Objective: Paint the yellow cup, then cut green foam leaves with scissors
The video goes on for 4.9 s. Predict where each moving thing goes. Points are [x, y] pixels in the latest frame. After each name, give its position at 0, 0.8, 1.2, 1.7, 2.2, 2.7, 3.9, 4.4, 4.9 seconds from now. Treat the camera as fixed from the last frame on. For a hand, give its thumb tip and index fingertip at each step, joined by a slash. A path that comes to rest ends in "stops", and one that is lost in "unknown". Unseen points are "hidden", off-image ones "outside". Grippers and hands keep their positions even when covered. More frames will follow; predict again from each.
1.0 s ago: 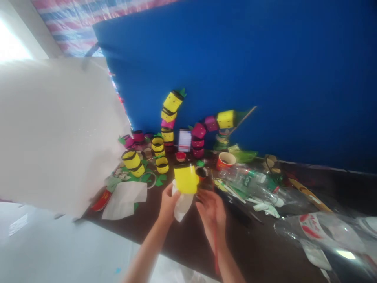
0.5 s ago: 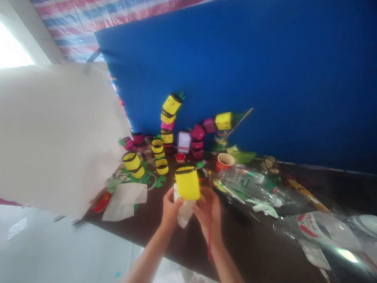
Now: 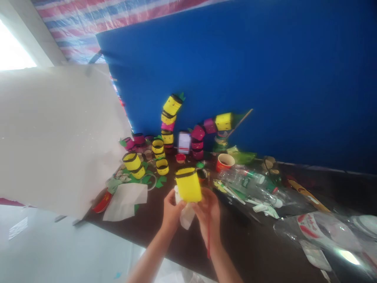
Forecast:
yellow cup with black rim: [188, 185] [195, 187] [198, 189] [203, 187] [205, 189] [206, 191] [204, 199] [201, 200] [198, 190]
red-handled paintbrush: [209, 222] [224, 228] [226, 232] [231, 230] [235, 224] [237, 220] hidden hidden hidden
crumpled white tissue: [186, 213] [185, 207] [185, 205] [189, 204] [184, 205] [157, 183] [150, 182] stops
left hand: [187, 199]/[184, 189] [191, 208]/[186, 191] [193, 207]/[188, 194] [186, 204]/[191, 196] [177, 191]/[178, 204] [158, 187]/[157, 183] [193, 212]/[182, 180] [193, 211]/[182, 192] [192, 204]/[180, 173]
right hand: [193, 201]/[204, 189] [203, 204]/[206, 186] [207, 206]/[212, 187] [211, 204]/[214, 186] [216, 202]/[211, 191] [219, 201]/[211, 194] [214, 200]/[201, 201] [211, 204]/[201, 203] [217, 196]/[200, 194]

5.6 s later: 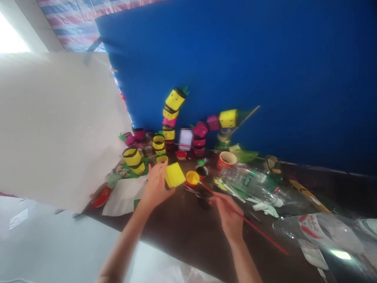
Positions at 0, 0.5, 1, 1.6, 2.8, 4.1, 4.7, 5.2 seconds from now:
yellow cup with black rim: [174, 175] [175, 175] [177, 174] [179, 173] [180, 173] [181, 173] [181, 174] [183, 176]
red-handled paintbrush: [242, 217] [227, 201] [244, 214] [234, 229] [234, 226] [219, 231] [218, 233] [216, 224]
left hand: [173, 184]/[167, 162] [174, 184]/[168, 171] [177, 183]/[168, 164] [180, 182]/[173, 162] [180, 182]/[175, 163] [181, 181]/[178, 163] [181, 181]/[178, 164] [182, 185]/[180, 166]
right hand: [216, 198]/[213, 194] [204, 187]/[200, 185] [223, 197]/[217, 191] [210, 208]/[206, 203] [217, 209]/[211, 204] [209, 215]/[202, 212] [208, 218]/[202, 214] [203, 203]/[202, 204]

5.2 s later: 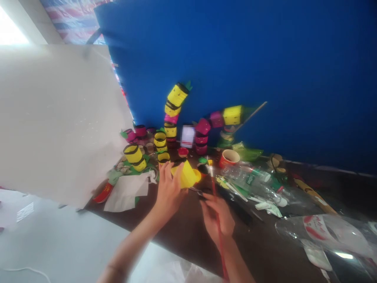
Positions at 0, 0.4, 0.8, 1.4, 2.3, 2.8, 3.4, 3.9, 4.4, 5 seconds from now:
red-handled paintbrush: [219, 224] [208, 223] [206, 223] [209, 224] [206, 224] [207, 225] [216, 221] [218, 220] [215, 217] [211, 210]
left hand: [183, 183]/[182, 164] [186, 187]/[189, 167] [184, 188]/[189, 169] [185, 188]/[189, 168] [182, 190]/[189, 170] [180, 190]/[188, 170] [182, 184]/[165, 162] [184, 189]/[172, 167] [182, 192]/[178, 183] [182, 192]/[178, 190]
right hand: [205, 202]/[204, 203] [195, 197]/[198, 203] [195, 197]/[197, 201] [197, 198]/[199, 201] [194, 198]/[197, 200] [194, 200]/[197, 202] [202, 197]/[202, 197] [204, 196]/[205, 197] [205, 197]/[202, 196] [205, 192]/[201, 192]

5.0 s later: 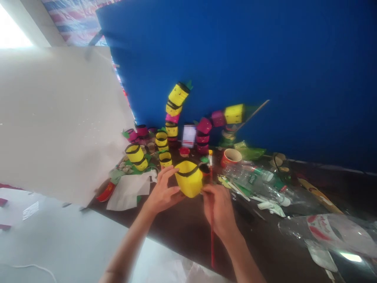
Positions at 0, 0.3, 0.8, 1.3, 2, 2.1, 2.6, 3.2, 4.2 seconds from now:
red-handled paintbrush: [212, 208] [214, 210] [219, 212] [219, 212] [227, 218] [224, 215] [220, 217] stops
left hand: [183, 191]/[179, 189] [183, 192]/[179, 188] [184, 192]/[175, 184] [184, 194]/[174, 183] [182, 191]/[169, 176] [181, 190]/[168, 175] [184, 193]/[170, 178] stops
right hand: [206, 191]/[203, 191] [207, 192]/[204, 192] [205, 194]/[208, 194] [207, 194]/[210, 194] [210, 194]/[212, 193] [209, 194]/[210, 194] [202, 195]/[204, 200] stops

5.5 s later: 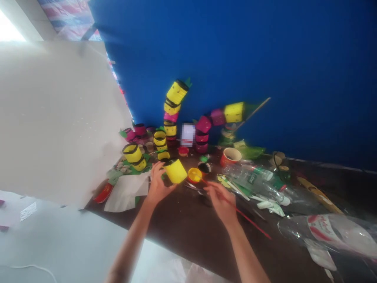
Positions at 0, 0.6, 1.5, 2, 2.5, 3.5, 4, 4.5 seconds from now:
red-handled paintbrush: [232, 206] [228, 196] [223, 229] [221, 233] [215, 233] stops
left hand: [175, 181]/[166, 170] [175, 181]/[167, 170] [177, 180]/[170, 165] stops
right hand: [210, 187]/[207, 184] [205, 182]/[203, 184] [203, 206]/[197, 204] [203, 210]/[196, 206] [202, 212]/[195, 208] [201, 212]/[195, 209] [202, 214]/[195, 210] [202, 216]/[196, 212]

